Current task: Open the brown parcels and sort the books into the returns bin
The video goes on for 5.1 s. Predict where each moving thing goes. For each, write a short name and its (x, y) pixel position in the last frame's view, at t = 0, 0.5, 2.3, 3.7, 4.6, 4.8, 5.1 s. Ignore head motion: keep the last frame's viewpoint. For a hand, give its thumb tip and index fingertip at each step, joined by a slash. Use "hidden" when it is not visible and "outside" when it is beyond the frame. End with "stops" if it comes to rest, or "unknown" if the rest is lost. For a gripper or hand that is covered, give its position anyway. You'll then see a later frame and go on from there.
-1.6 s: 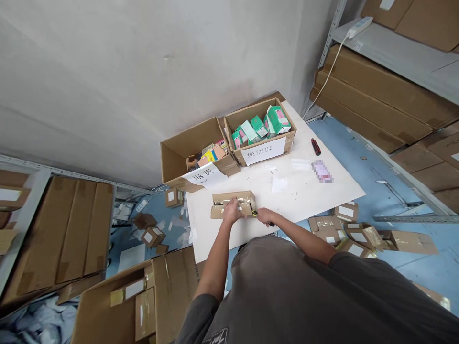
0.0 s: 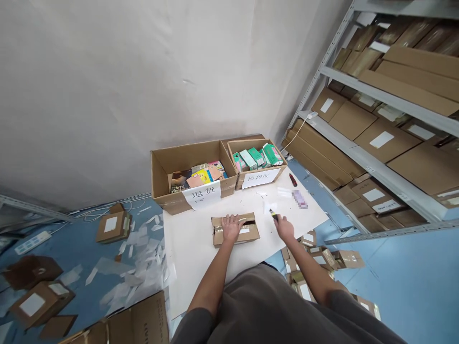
small brown cardboard parcel: (235, 229) (234, 229) (230, 218) (229, 222) (232, 221) stops
black and yellow utility knife: (275, 218) (260, 229) (250, 227) (227, 207) (233, 213) (238, 219) (252, 241)
right hand: (275, 219)/(277, 217) (249, 227)/(255, 226) (244, 223)/(241, 217) (229, 211)/(224, 203) (230, 218)/(229, 211) (237, 224)/(234, 219) (249, 245)/(244, 238)

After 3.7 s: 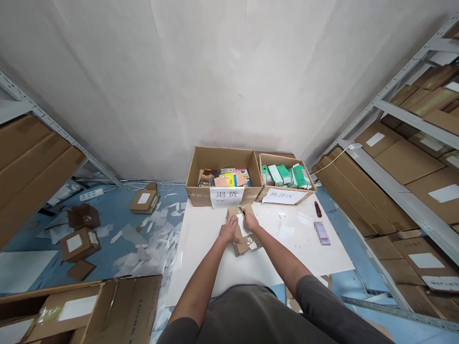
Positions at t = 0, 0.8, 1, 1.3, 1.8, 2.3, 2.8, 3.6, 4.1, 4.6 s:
black and yellow utility knife: (244, 215) (249, 223) (252, 230) (260, 259) (269, 241) (265, 228) (265, 243) (270, 257) (267, 244) (274, 259)
left hand: (241, 245)/(238, 218) (240, 244)/(238, 217) (241, 245)/(239, 217) (242, 245)/(239, 217) (245, 245)/(238, 222) (244, 252)/(249, 235) stops
right hand: (244, 220)/(242, 210) (244, 226)/(244, 220) (249, 236)/(248, 229) (256, 262)/(253, 252) (258, 237)/(272, 230) (254, 232)/(265, 220) (264, 243)/(263, 243) (267, 256)/(268, 257) (261, 246)/(265, 246) (271, 258)/(272, 259)

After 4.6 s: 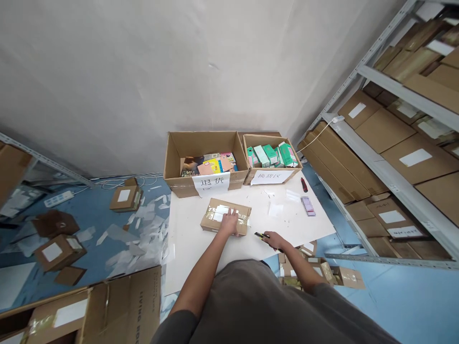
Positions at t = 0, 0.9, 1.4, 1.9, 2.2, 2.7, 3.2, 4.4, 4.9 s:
black and yellow utility knife: (265, 237) (256, 228) (257, 229) (265, 234) (260, 227) (254, 225) (254, 236) (258, 213) (258, 228)
left hand: (236, 237)/(239, 217) (236, 237)/(239, 219) (237, 236)/(240, 221) (241, 229)/(242, 214) (239, 221)/(239, 204) (239, 220)/(238, 206) (240, 216)/(238, 204) (237, 236)/(241, 223) (236, 238)/(239, 220)
right hand: (262, 237)/(263, 237) (253, 227)/(255, 229) (252, 229)/(256, 231) (260, 232)/(261, 233) (258, 228)/(257, 228) (253, 227)/(255, 223) (250, 227)/(254, 228) (249, 215)/(256, 212) (253, 227)/(255, 230)

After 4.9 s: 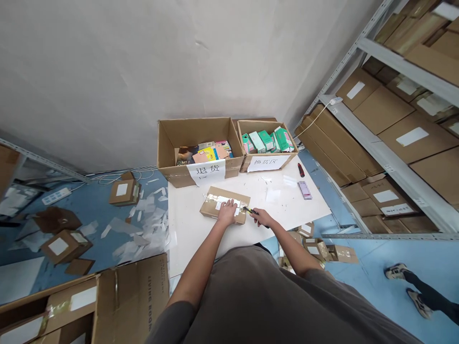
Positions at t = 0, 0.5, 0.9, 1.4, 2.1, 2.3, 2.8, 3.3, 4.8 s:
small brown cardboard parcel: (225, 205) (225, 206) (228, 205) (227, 206) (227, 208) (226, 208) (224, 208) (217, 205) (212, 209)
black and yellow utility knife: (255, 213) (257, 214) (262, 223) (264, 220) (254, 216) (269, 210) (250, 219) (240, 190) (268, 208)
left hand: (234, 223)/(237, 207) (234, 225)/(237, 208) (234, 224)/(238, 208) (238, 214)/(238, 193) (240, 208)/(238, 194) (240, 207)/(238, 195) (235, 203)/(229, 193) (218, 207)/(208, 203) (203, 213)/(198, 205)
right hand: (250, 213)/(253, 215) (250, 217)/(254, 218) (253, 226)/(256, 225) (258, 217)/(261, 220) (252, 217)/(253, 213) (266, 212)/(267, 209) (240, 216)/(248, 214) (237, 188)/(241, 190) (220, 214)/(224, 196)

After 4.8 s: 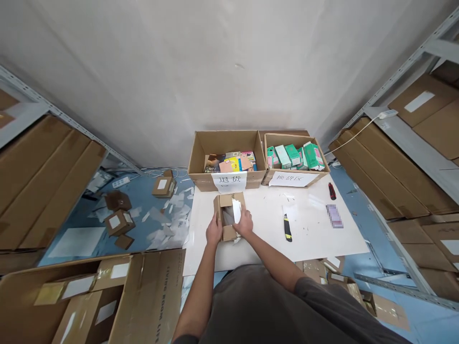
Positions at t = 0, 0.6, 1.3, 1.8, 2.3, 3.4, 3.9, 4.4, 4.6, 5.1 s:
small brown cardboard parcel: (229, 216) (233, 217) (228, 215) (207, 216) (201, 220) stops
white illustrated book: hidden (236, 215) (226, 214) (243, 203) (259, 222) (256, 223) (257, 223) (257, 223) (257, 223) (262, 218)
translucent white foam wrapping sheet: (228, 216) (228, 216) (217, 226) (231, 232) (262, 239) (281, 225) (268, 232) stops
left hand: (220, 220)/(217, 211) (229, 237)/(222, 211) (222, 241)/(221, 241) (200, 242)/(198, 243) (198, 245)/(197, 234) (237, 232)/(237, 225) (248, 229)/(244, 225) (249, 229)/(248, 227) (250, 228)/(249, 227) (257, 227)/(255, 214)
right hand: (235, 223)/(242, 207) (254, 219)/(256, 212) (233, 224)/(232, 216) (249, 217)/(250, 207) (265, 223)/(268, 216) (298, 215)/(299, 213) (263, 236)/(260, 225) (267, 241)/(260, 225) (268, 242)/(261, 225) (269, 223)/(269, 211)

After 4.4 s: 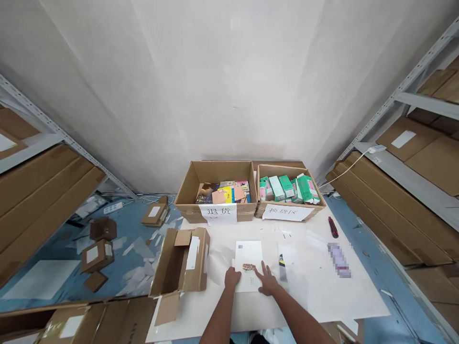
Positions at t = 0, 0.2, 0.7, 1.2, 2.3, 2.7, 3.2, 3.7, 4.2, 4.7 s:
white illustrated book: (249, 266) (250, 266) (254, 261) (250, 238) (246, 240) (255, 224) (247, 233) (260, 232) (258, 231) (246, 224)
left hand: (239, 274)/(238, 271) (240, 273)/(239, 272) (245, 273)/(245, 254) (235, 258)/(227, 230) (228, 262)/(227, 226) (254, 252)/(247, 227) (233, 254)/(226, 220) (254, 247)/(246, 224) (245, 253)/(235, 225) (231, 248)/(222, 217)
right hand: (260, 293)/(253, 268) (261, 293)/(254, 268) (261, 267)/(262, 251) (268, 251)/(263, 229) (267, 258)/(261, 230) (258, 254)/(256, 226) (265, 248)/(266, 222) (264, 252)/(261, 223) (282, 249)/(277, 222) (273, 241)/(263, 216)

